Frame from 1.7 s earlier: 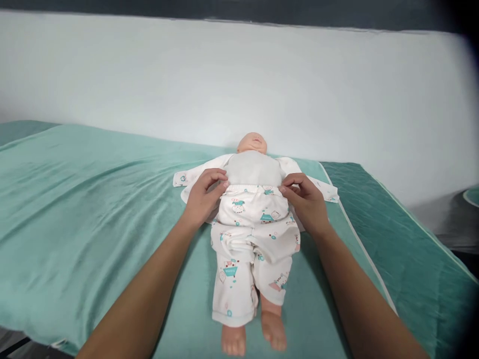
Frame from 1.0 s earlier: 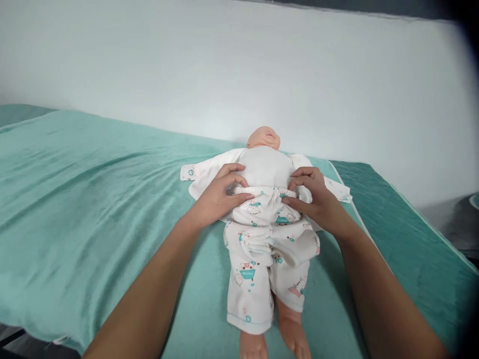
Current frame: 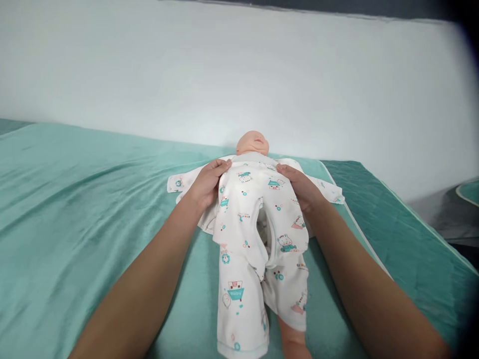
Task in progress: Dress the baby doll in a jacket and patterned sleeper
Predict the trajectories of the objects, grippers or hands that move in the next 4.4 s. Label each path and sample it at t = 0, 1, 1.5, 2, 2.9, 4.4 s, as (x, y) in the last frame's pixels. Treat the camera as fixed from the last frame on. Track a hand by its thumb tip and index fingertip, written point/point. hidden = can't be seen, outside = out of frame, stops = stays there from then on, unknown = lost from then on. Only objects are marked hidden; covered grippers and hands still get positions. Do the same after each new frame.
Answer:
baby doll: (253, 146) (253, 146) (253, 146) (253, 146) (253, 146) (255, 135)
left hand: (233, 162)/(226, 169) (223, 172)/(218, 175) (226, 182)/(223, 192) unknown
right hand: (276, 166)/(276, 173) (285, 185)/(288, 188) (279, 195)/(275, 192) (277, 193)/(269, 190) (277, 195)/(270, 186) (270, 187)/(265, 179)

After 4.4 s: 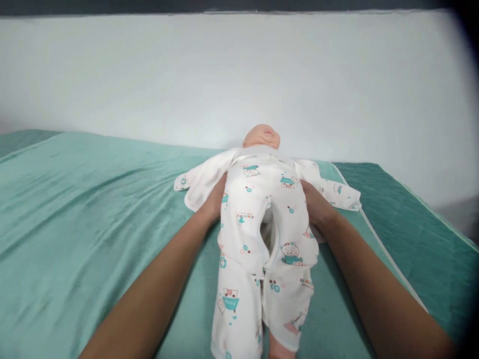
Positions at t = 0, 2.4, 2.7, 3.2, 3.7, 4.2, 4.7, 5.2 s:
white patterned baby pants: (260, 244) (250, 240) (255, 244) (255, 244) (255, 233) (255, 225) (254, 231) (253, 240)
right hand: (278, 193)/(273, 184) (292, 183)/(281, 182) (290, 175)/(286, 175) (280, 170)/(279, 171) (271, 163)/(276, 172) (269, 156)/(277, 164) (274, 159)/(269, 161) (295, 197)/(288, 181)

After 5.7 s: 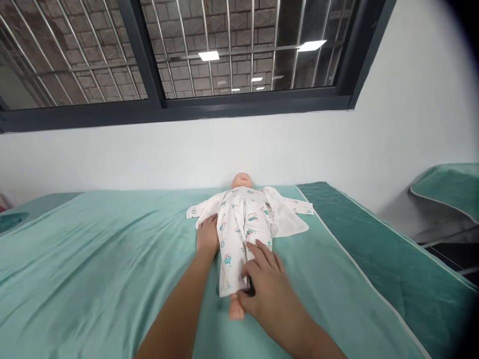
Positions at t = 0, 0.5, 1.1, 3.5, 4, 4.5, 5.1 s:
white patterned baby pants: (242, 237) (242, 237) (245, 240) (251, 238) (252, 242) (253, 244) (250, 252)
left hand: (220, 225)/(222, 216) (219, 224)/(220, 216) (220, 224)/(221, 215) (238, 233)/(238, 222) (241, 243)/(241, 231) (229, 242)/(229, 245) (209, 240)/(213, 237)
right hand: (245, 290)/(243, 282) (241, 285)/(233, 278) (281, 298)/(263, 275) (264, 239)/(260, 232) (265, 241)/(262, 232) (268, 242)/(265, 225) (284, 256)/(278, 255)

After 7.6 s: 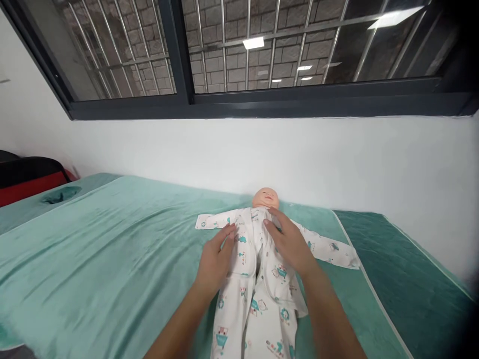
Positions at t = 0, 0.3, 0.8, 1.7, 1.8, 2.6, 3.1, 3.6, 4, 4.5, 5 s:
left hand: (233, 234)/(237, 227) (255, 218)/(261, 214) (249, 218)/(256, 215) (254, 224)/(262, 219) (253, 225)/(262, 219) (254, 213)/(260, 211) (268, 211)/(265, 211) (262, 207)/(262, 208) (267, 209)/(266, 209) (269, 212)/(268, 212) (270, 211)/(270, 208)
right hand: (268, 221)/(266, 209) (275, 220)/(268, 218) (278, 238)/(282, 241) (305, 322)/(301, 306) (297, 314)/(294, 288) (271, 217)/(277, 223) (272, 213)/(276, 221) (274, 214)/(277, 221) (273, 210)/(270, 214) (272, 213)/(268, 211) (270, 214)/(269, 213)

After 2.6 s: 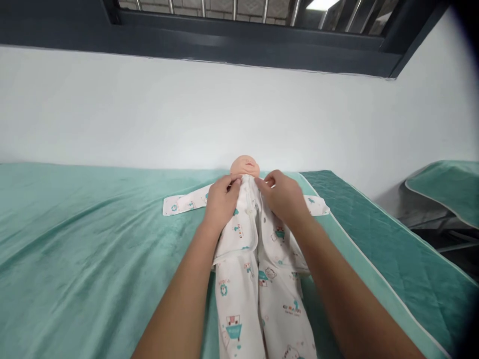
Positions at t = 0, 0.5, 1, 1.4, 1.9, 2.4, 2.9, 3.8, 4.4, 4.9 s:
left hand: (238, 181)/(245, 178) (251, 178)/(247, 179) (244, 175)/(245, 176) (251, 174)/(250, 175) (254, 177)/(253, 178) (256, 176)/(254, 174) (253, 178)/(250, 167) (249, 179)/(254, 179) (245, 179)/(252, 182) (246, 179)/(253, 184)
right hand: (259, 182)/(265, 187) (256, 180)/(260, 187) (259, 180)/(262, 186) (259, 174)/(256, 179) (258, 178)/(252, 178) (256, 180)/(253, 180) (255, 182)/(254, 179) (259, 179)/(260, 183) (259, 178)/(257, 183) (260, 178)/(263, 188)

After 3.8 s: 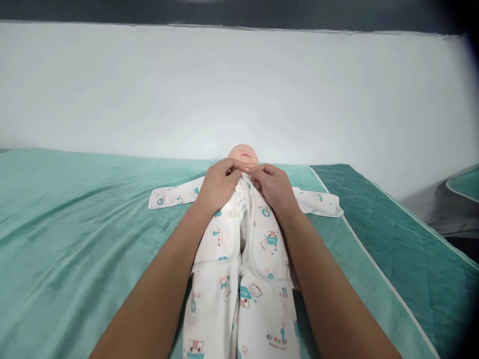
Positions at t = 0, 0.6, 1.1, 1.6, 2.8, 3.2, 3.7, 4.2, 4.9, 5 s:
left hand: (240, 172)/(246, 173) (236, 173)/(245, 177) (237, 173)/(246, 178) (240, 171)/(250, 170) (243, 171)/(242, 175) (237, 171)/(243, 171) (232, 173)/(237, 172) (239, 190)/(237, 194) (244, 192)/(243, 195) (244, 190)/(242, 194)
right hand: (252, 172)/(253, 178) (252, 172)/(250, 178) (253, 172)/(256, 184) (253, 167)/(246, 177) (254, 167)/(246, 177) (248, 169)/(241, 179) (250, 200)/(243, 180) (242, 201)/(252, 197) (257, 194)/(254, 200) (259, 193)/(256, 198)

